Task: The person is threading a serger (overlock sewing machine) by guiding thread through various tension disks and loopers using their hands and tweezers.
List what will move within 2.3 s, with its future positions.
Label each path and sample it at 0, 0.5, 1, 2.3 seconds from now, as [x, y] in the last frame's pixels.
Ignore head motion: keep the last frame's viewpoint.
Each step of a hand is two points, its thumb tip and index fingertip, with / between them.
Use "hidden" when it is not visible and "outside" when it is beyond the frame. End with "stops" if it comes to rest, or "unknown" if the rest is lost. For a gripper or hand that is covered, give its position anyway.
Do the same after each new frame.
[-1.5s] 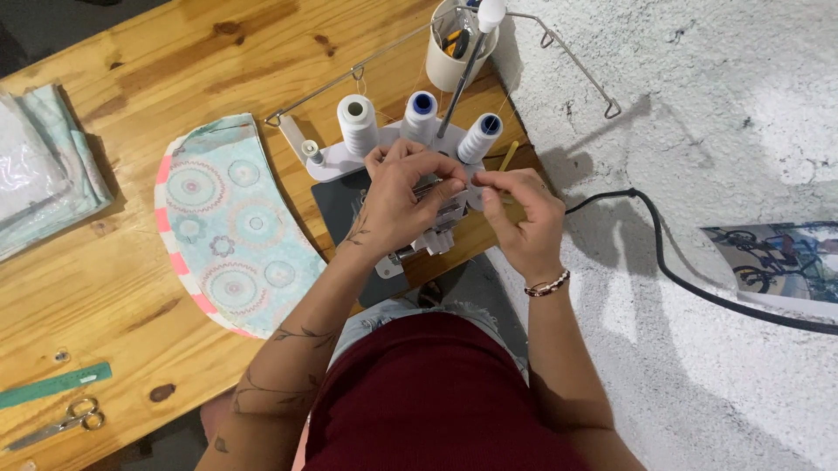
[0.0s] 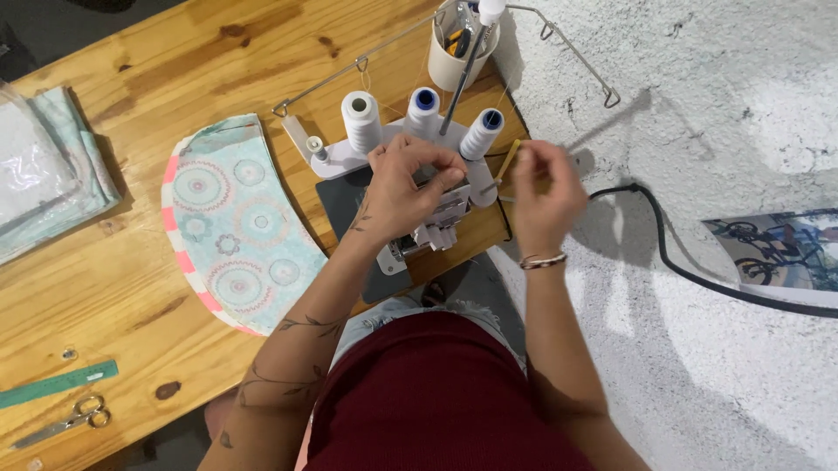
metal tweezers: [505, 198] [503, 194] [530, 208] [479, 179]
right hand: [526, 150]/[522, 148] [503, 198]/[498, 192] [540, 222]/[539, 213] [492, 202]/[484, 211]

